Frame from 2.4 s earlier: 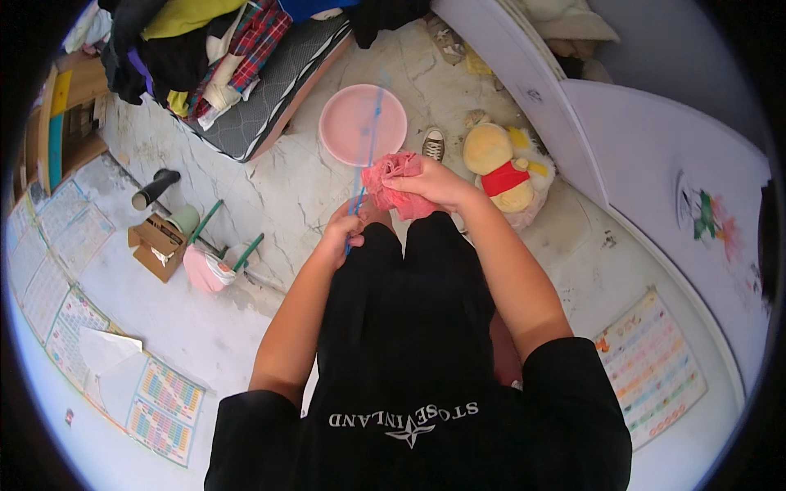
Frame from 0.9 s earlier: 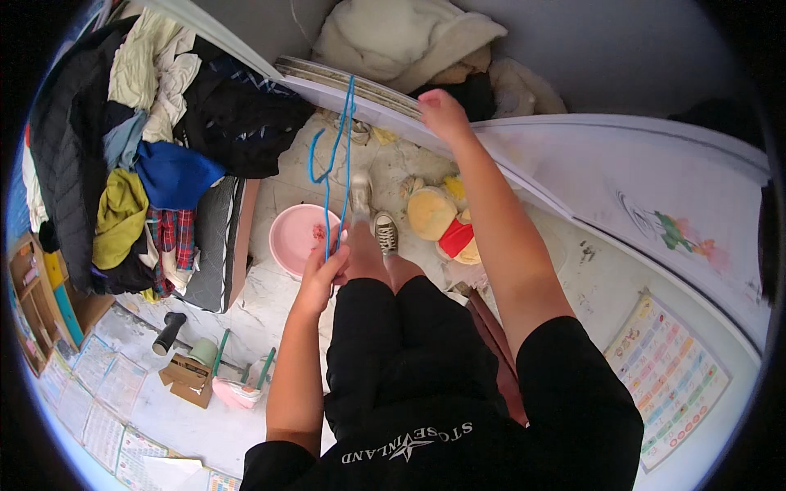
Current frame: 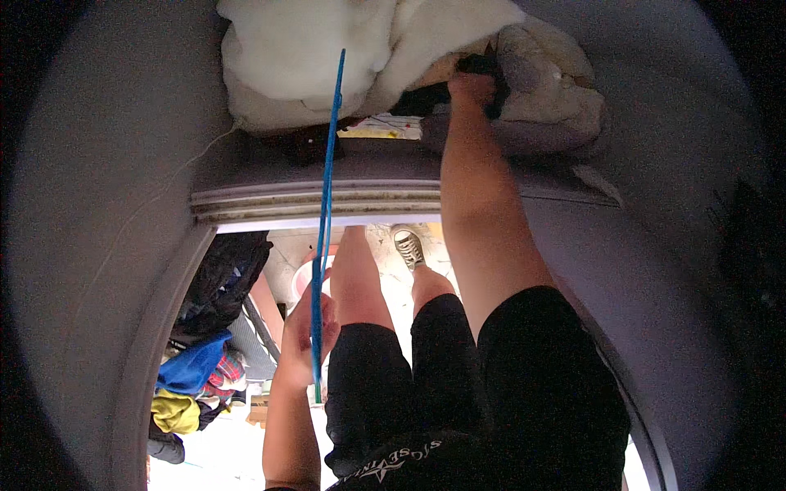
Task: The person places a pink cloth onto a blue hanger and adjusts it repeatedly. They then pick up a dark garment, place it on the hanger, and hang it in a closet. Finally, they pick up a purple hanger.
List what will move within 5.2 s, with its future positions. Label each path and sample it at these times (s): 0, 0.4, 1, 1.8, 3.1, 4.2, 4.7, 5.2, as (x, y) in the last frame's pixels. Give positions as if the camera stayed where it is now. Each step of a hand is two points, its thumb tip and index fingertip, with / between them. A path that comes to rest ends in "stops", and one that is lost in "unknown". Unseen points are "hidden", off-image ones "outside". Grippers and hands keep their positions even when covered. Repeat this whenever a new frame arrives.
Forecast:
blue hanger: (327, 215) (334, 213) (291, 220) outside hidden hidden hidden outside
dark grey pants: (457, 88) (447, 89) (459, 98) outside outside outside outside outside
left hand: (337, 324)/(327, 276) (335, 331)/(325, 279) (343, 339)/(326, 286) outside unknown
right hand: (467, 72)/(479, 68) (476, 73)/(488, 76) (500, 74)/(495, 79) unknown

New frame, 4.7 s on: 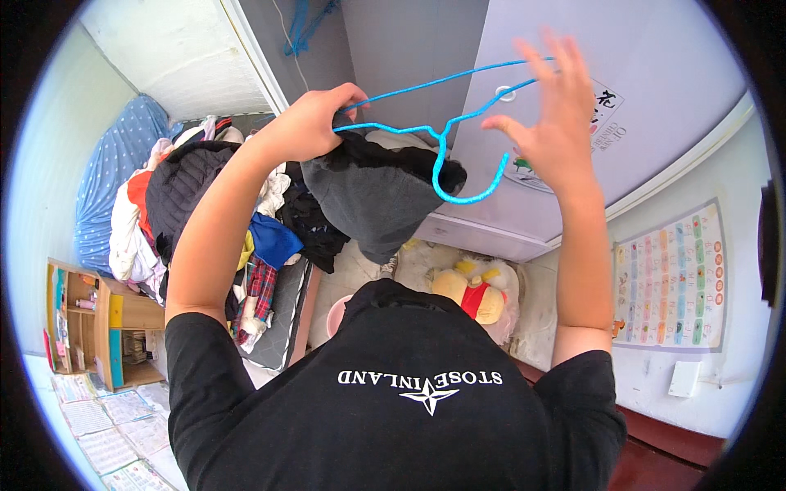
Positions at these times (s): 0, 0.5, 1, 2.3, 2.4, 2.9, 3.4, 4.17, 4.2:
blue hanger: (442, 125) (499, 166) (619, 188) (415, 156) (421, 152) (460, 116) (480, 86) (470, 103) (465, 101)
dark grey pants: (375, 190) (392, 218) (412, 195) (397, 184) (401, 181) (450, 191) (450, 166) (422, 171) (423, 171)
left hand: (333, 134)/(362, 105) (386, 161)/(405, 125) (375, 141)/(380, 127) (435, 124)/(436, 116) (419, 122)/(427, 109) (393, 154)/(393, 138) (391, 88)/(391, 81) (435, 94)/(433, 85) (437, 94)/(436, 83)
right hand: (495, 98)/(522, 41) (390, 160)/(431, 99) (571, 176)/(535, 152) (440, 178)/(453, 161) (443, 176)/(453, 170) (503, 140)/(507, 138) (516, 125)/(527, 130) (483, 135)/(511, 175) (483, 134)/(510, 174)

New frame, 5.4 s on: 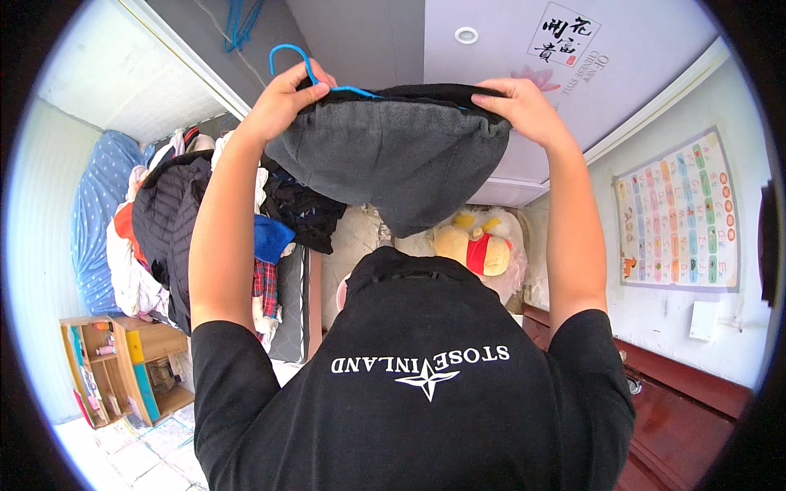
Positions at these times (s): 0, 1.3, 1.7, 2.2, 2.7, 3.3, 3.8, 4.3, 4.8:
blue hanger: (329, 88) (366, 11) outside outside outside outside outside outside outside
dark grey pants: (393, 153) (351, 66) (340, 40) (347, 5) (365, 12) outside outside outside (408, 9)
left hand: (328, 86)/(326, 87) (272, 22)/(266, 16) outside outside (377, 25)/outside (395, 9)/outside (389, 1)/outside (388, 0)/outside (443, 4)/outside
right hand: (476, 99)/(470, 95) (403, 38)/(412, 30) (369, 3)/(376, 2) outside outside outside outside outside (388, 50)/(406, 36)

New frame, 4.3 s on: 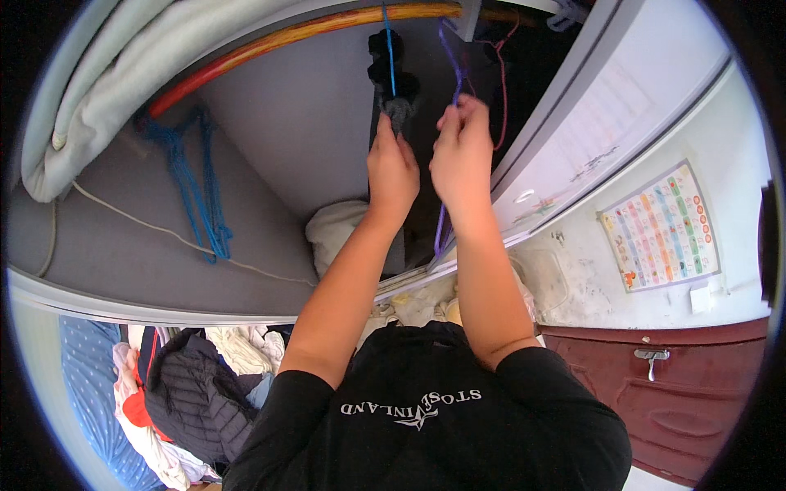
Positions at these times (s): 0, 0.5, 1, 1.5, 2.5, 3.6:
blue hanger: (391, 59) (451, 56) (455, 67) (464, 78) hidden hidden
dark grey pants: (393, 117) (422, 143) (449, 110) (453, 158) stops
purple hanger: (452, 135) (506, 202) (550, 263) (567, 300) (536, 436) (468, 320)
left hand: (401, 138)/(383, 115) (455, 124)/(441, 93) (462, 148)/(444, 108) (432, 184)/(428, 158) (521, 437)/(520, 424) (406, 480)/(403, 476)
right hand: (449, 111)/(454, 101) (491, 269)/(497, 240) (550, 313)/(550, 283) (580, 320)/(568, 305) (546, 397)/(540, 394) (478, 273)/(460, 238)

